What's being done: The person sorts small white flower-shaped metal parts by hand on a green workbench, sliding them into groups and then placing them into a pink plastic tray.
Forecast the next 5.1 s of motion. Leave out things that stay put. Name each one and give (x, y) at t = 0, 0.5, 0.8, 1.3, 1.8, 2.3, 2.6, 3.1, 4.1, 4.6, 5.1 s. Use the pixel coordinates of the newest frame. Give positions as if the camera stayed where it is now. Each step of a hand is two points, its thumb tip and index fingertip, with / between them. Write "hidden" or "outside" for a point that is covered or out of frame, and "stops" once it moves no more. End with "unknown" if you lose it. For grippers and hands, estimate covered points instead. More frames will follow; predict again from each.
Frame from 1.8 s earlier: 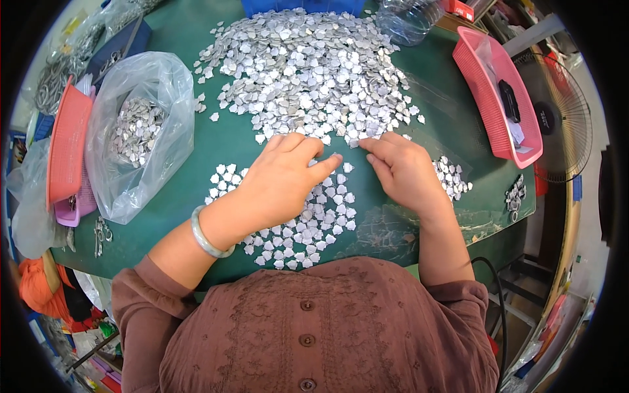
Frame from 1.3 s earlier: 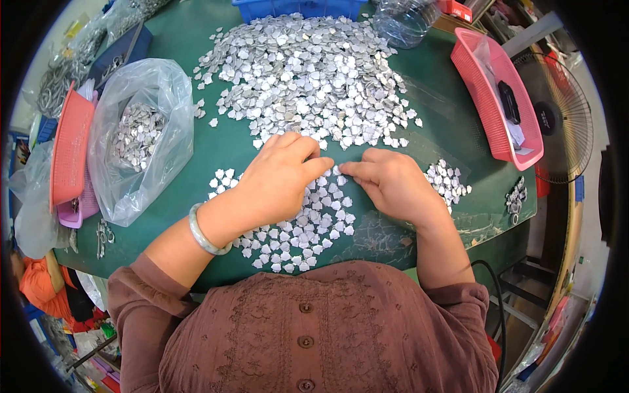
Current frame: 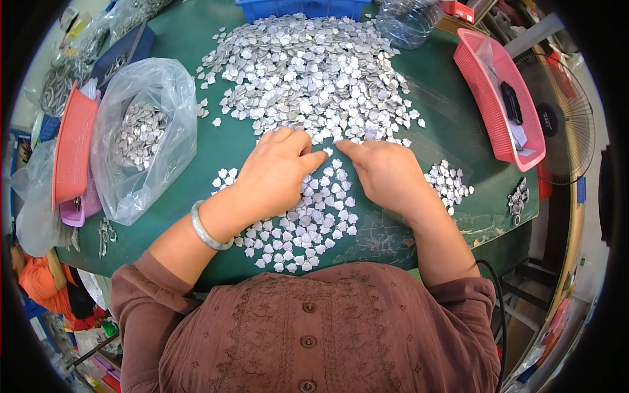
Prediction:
left hand: (296, 167)/(323, 157) (291, 158)/(318, 144) (291, 162)/(317, 149) (286, 155)/(309, 140) (284, 167)/(313, 153) (291, 159)/(317, 147) (290, 159)/(318, 146) (284, 174)/(313, 169) (257, 157)/(282, 136) (280, 155)/(298, 141) (293, 146)/(299, 140)
right hand: (359, 162)/(343, 142) (359, 169)/(340, 157) (358, 156)/(345, 143) (356, 158)/(335, 141) (353, 164)/(331, 145) (346, 151)/(341, 144) (352, 161)/(345, 156) (351, 154)/(339, 148) (342, 160)/(321, 148) (351, 150)/(340, 147) (349, 156)/(335, 153)

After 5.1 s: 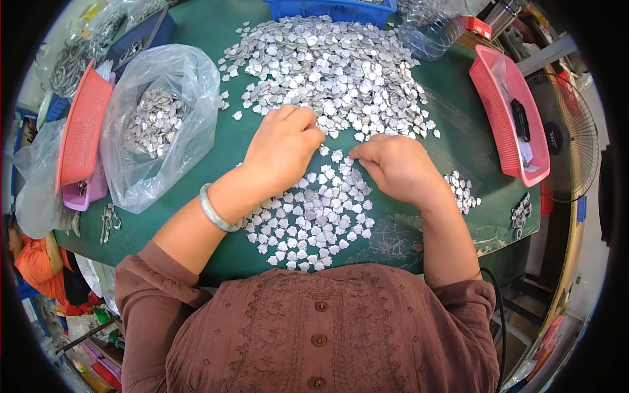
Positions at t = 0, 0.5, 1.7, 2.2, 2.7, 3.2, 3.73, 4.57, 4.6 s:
batch of white flower-shaped metal parts: (313, 214) (313, 214) (313, 214) (313, 214) (313, 214) (313, 214) (310, 212) (289, 212) (289, 212)
left hand: (313, 145)/(318, 140) (293, 155)/(301, 150) (294, 161)/(293, 149) (279, 157)/(286, 153) (264, 156)/(282, 145) (260, 159)/(282, 151) (294, 249)/(293, 178) (53, 160)/(71, 160) (60, 148)/(80, 151)
right hand: (366, 160)/(352, 156) (358, 161)/(333, 145) (332, 160)/(324, 155) (323, 145)/(324, 145) (341, 152)/(326, 147) (342, 167)/(314, 156) (335, 239)/(324, 179) (336, 244)/(323, 179) (336, 246)/(324, 179)

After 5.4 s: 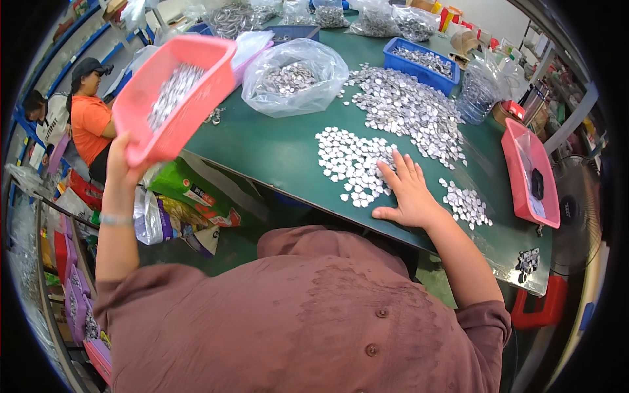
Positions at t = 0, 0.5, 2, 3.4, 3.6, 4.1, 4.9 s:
pink plastic mesh tray: (175, 96) (222, 234) (268, 214) (262, 213) (270, 214) (271, 212) (264, 213)
batch of white flower-shaped metal parts: (354, 163) (350, 161) (302, 155) (273, 175) (273, 185) (278, 172) (260, 215)
left hand: (135, 133)/(147, 121) (200, 268)/(206, 253) (239, 229)/(244, 209) (243, 228)/(248, 203) stops
right hand: (371, 217)/(379, 164) (357, 211)/(366, 160) (362, 165)/(367, 139) (263, 216)/(259, 180) (293, 179)/(294, 137) (279, 169)/(284, 132) (243, 215)/(238, 180)

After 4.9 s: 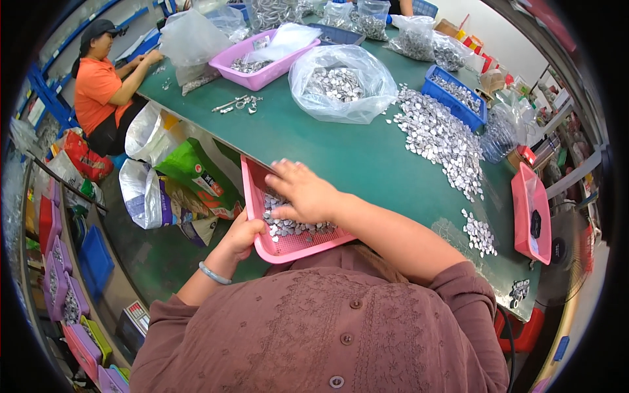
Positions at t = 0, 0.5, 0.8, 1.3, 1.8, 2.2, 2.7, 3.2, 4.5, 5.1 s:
pink plastic mesh tray: (292, 216) (216, 218) (174, 142) (279, 52) (283, 46) stops
batch of white flower-shaped metal parts: (289, 218) (218, 219) (178, 144) (274, 54) (274, 52) (274, 51) (273, 49) hidden hidden hidden
heap of white flower-shaped metal parts: hidden hidden (421, 145) (409, 145) (411, 164) (408, 166) (406, 164) stops
left hand: (264, 229)/(269, 201) (176, 253)/(183, 232) (122, 196)/(132, 175) (241, 62)/(247, 64) (336, 135)/(350, 125) (392, 172)/(406, 156) (398, 184)/(405, 158) (384, 178)/(401, 177) (366, 184)/(382, 185) (364, 175)/(386, 175)
right hand: (272, 217)/(268, 178) (345, 181)/(346, 152) (407, 157)/(418, 134) (393, 147)/(402, 130) (389, 205)/(397, 177) (405, 198)/(411, 172) (411, 182)/(419, 161) (429, 204)/(423, 187) (417, 211)/(408, 201) (459, 231)/(455, 218)

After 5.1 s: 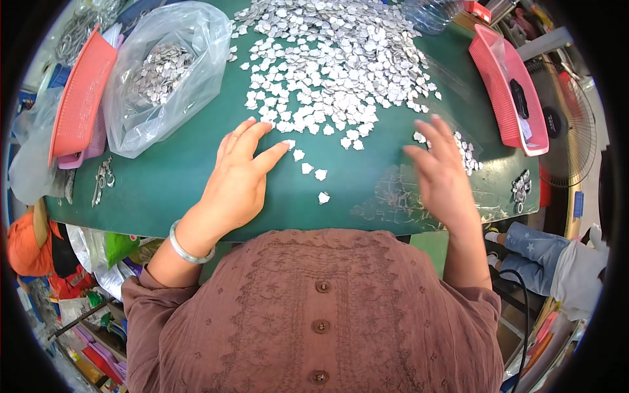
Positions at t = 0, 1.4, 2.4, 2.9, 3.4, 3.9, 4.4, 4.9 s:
left hand: (256, 164)/(283, 145) (289, 164)/(322, 149) (308, 164)/(338, 160) (258, 161)/(284, 149) (261, 171)/(293, 157) (272, 143)/(302, 124) (276, 157)/(304, 148) (277, 157)/(298, 150)
right hand: (424, 163)/(413, 147) (395, 159)/(372, 142) (396, 166)/(370, 150) (388, 165)/(358, 149) (376, 163)/(341, 154) (358, 147)/(325, 138) (364, 141)/(333, 129) (361, 142)/(332, 132)

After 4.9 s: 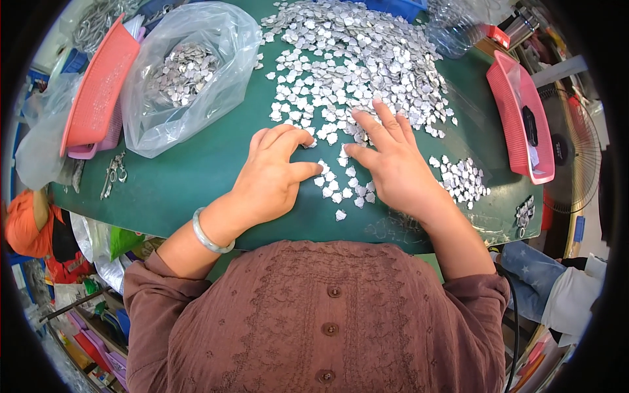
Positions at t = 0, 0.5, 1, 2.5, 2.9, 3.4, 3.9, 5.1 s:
left hand: (296, 170)/(318, 165) (315, 179)/(321, 169) (304, 174)/(307, 168) (291, 161)/(296, 150) (267, 150)/(277, 141) (268, 155)/(287, 144) (266, 155)/(285, 147) (279, 149)/(308, 134)
right hand: (378, 162)/(351, 150) (377, 177)/(353, 169) (374, 169)/(348, 155) (356, 162)/(330, 152) unknown

